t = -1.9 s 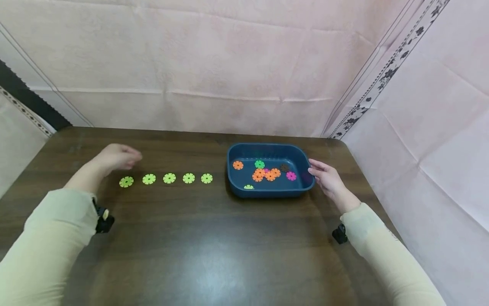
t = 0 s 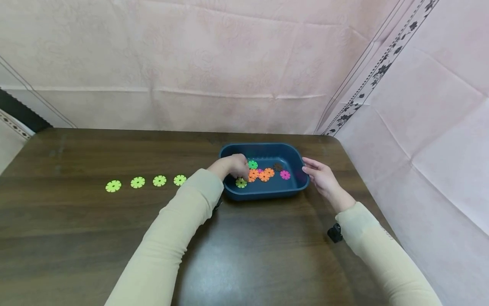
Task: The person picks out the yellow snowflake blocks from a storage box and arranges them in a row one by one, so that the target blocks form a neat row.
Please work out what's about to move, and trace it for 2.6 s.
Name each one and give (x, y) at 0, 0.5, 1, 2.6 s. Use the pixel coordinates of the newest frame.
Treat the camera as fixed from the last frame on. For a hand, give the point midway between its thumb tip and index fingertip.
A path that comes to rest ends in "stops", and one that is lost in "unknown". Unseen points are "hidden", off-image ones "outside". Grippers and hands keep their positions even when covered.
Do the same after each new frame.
yellow snowflake block: (241, 183) (242, 183) (245, 182) (219, 142)
left hand: (246, 178) (243, 179) (242, 180) (216, 141)

